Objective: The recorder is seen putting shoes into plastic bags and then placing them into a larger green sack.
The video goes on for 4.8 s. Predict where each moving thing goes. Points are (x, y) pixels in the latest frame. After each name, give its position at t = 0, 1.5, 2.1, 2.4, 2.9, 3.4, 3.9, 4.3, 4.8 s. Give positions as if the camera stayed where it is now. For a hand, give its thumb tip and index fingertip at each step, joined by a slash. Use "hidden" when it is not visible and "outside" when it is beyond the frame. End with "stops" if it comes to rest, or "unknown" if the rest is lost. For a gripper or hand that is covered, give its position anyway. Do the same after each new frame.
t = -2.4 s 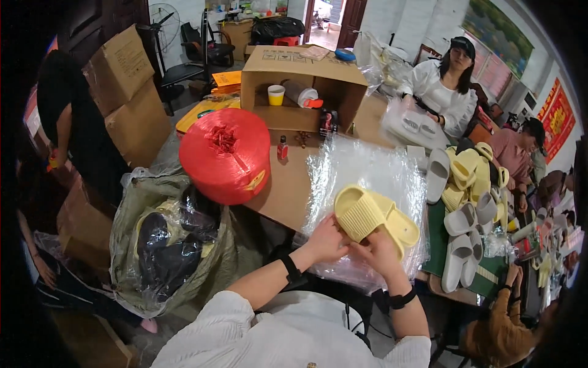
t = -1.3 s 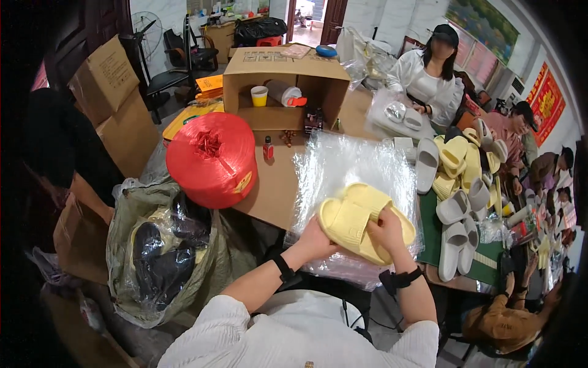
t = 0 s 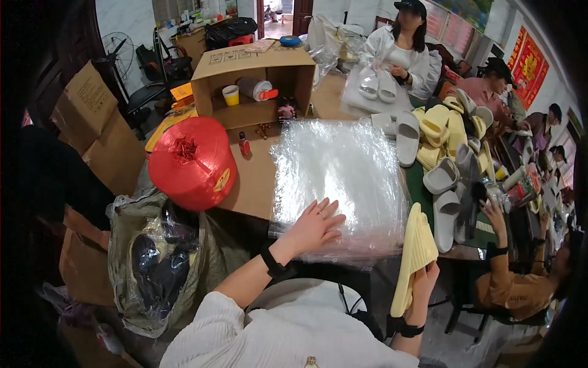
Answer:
pair of yellow slippers: (415, 256) (396, 265) (369, 261) (359, 252) (350, 200) (348, 202) (348, 206) (347, 208) (348, 217)
clear plastic bag: (338, 186) (339, 187) (340, 187) (336, 189) (335, 197) (335, 197) (343, 200) stops
left hand: (338, 240)/(343, 216) (345, 215)/(346, 207) (354, 233)/(365, 216) (367, 256)/(382, 241) (367, 282)/(387, 271) (318, 262)/(324, 233) (320, 241)/(312, 240) (301, 248)/(307, 234) (291, 246)/(295, 240)
right hand: (418, 258)/(419, 248) (399, 269)/(404, 256) (371, 264)/(375, 254) (366, 260)/(368, 249) (351, 199)/(361, 208) (347, 245)/(358, 223) (412, 239)/(410, 235) (381, 252)/(386, 243) (393, 253)/(391, 250)

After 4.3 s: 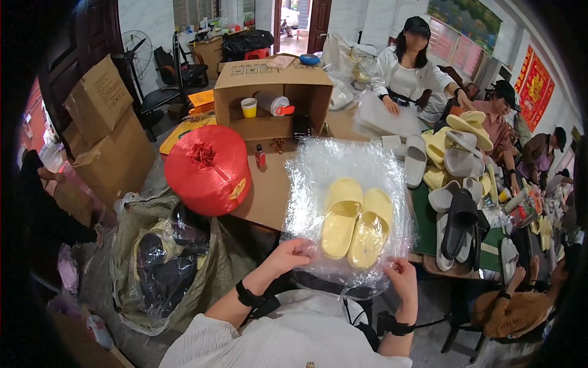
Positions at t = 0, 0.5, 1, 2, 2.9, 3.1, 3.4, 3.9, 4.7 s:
pair of yellow slippers: (356, 223) (357, 231) (362, 238) (312, 218) (148, 253) (149, 246) (150, 241) stops
clear plastic bag: (350, 215) (351, 217) (355, 221) (316, 216) (147, 254) (149, 248) (150, 243) stops
left hand: (308, 260)/(315, 246) (300, 256)/(304, 251) (322, 264)/(322, 253) (283, 262)/(284, 240) (138, 265)/(120, 260) (155, 258)/(131, 241) (162, 248)/(142, 237) (310, 259)/(307, 227) (334, 244)/(332, 218)
right hand: (384, 267)/(390, 259) (396, 268)/(394, 265) (398, 262)/(399, 256) (348, 290)/(362, 269) (376, 251)/(380, 250) (385, 252)/(387, 252) (387, 255)/(389, 255) (391, 255)/(396, 254) (476, 218)/(476, 227)

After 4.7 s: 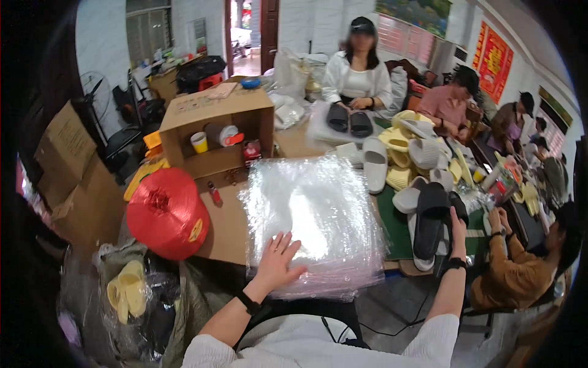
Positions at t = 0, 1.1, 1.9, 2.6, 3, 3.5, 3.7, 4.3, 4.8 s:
pair of black slippers: (435, 219) (438, 215) (330, 232) stops
right hand: (452, 208)/(455, 216) (448, 216)/(454, 217) (331, 231)/(342, 225) (330, 230)/(341, 225) (330, 231)/(341, 226) (330, 230)/(341, 223) (329, 229)/(340, 222) (331, 230)/(341, 222) (352, 308)/(334, 309)

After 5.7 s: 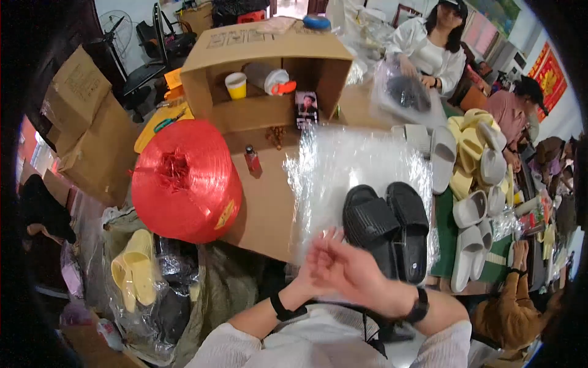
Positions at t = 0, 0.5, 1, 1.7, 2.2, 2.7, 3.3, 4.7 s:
pair of black slippers: (387, 232) (387, 232) (387, 232) (387, 232) (387, 232) (389, 237) (401, 233) (444, 297)
clear plastic bag: (362, 202) (362, 202) (362, 202) (362, 202) (362, 202) (362, 202) (362, 202) (372, 215)
left hand: (348, 275)/(346, 245) (355, 275)/(350, 248) (353, 271)/(347, 242) (350, 269)/(346, 241) (350, 271)/(346, 241) (351, 270)/(347, 241) (348, 282)/(355, 244) (365, 275)/(374, 242)
right hand: (333, 232)/(316, 236) (356, 183)/(338, 174) unknown

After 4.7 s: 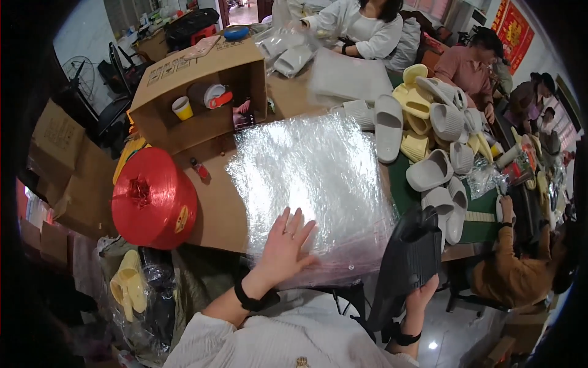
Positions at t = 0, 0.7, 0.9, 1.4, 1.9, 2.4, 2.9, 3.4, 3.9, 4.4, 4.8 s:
pair of black slippers: (407, 265) (386, 255) (391, 258) (405, 259) (404, 270) (371, 275) (350, 259) (343, 239) (332, 206) (321, 211) (325, 192)
left hand: (315, 256)/(313, 222) (314, 277)/(321, 235) (318, 272)/(321, 234) (321, 256)/(321, 225) (312, 225)/(314, 219) (311, 219)/(314, 213) (328, 239)/(335, 226) (315, 234)/(323, 219) (330, 257)/(342, 243) (320, 251)/(336, 235) unknown
right hand: (412, 273)/(419, 259) (392, 261)/(397, 247) (400, 266)/(408, 252) (413, 271)/(421, 257) (412, 277)/(419, 263) (383, 283)/(388, 266) (354, 260)/(368, 263) (348, 242)/(361, 247) (336, 212)/(348, 216) (322, 216)/(334, 217) (328, 198)/(340, 200)

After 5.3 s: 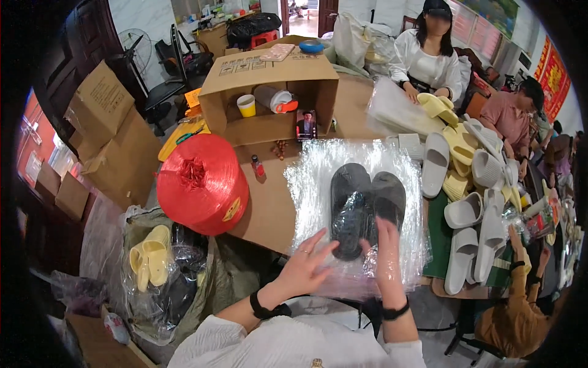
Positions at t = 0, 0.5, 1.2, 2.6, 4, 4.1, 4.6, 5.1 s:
pair of black slippers: (367, 210) (367, 210) (367, 210) (370, 214) (262, 196) (186, 194) (150, 250) (160, 254)
clear plastic bag: (358, 213) (362, 217) (362, 220) (365, 210) (270, 193) (193, 193) (153, 251) (161, 256)
left hand: (329, 271)/(340, 248) (306, 256)/(308, 238) (304, 283)/(306, 263) (349, 243)/(325, 219) (256, 259)/(242, 224) (193, 251)/(176, 231) (146, 264)/(151, 268) (152, 274)/(145, 273)
right hand: (368, 240)/(380, 219) (411, 291)/(416, 279) (403, 277)/(401, 275) (378, 252)/(391, 244) (365, 270)/(382, 234) (370, 261)/(379, 236) (374, 254)/(376, 246) (375, 257)/(377, 249)

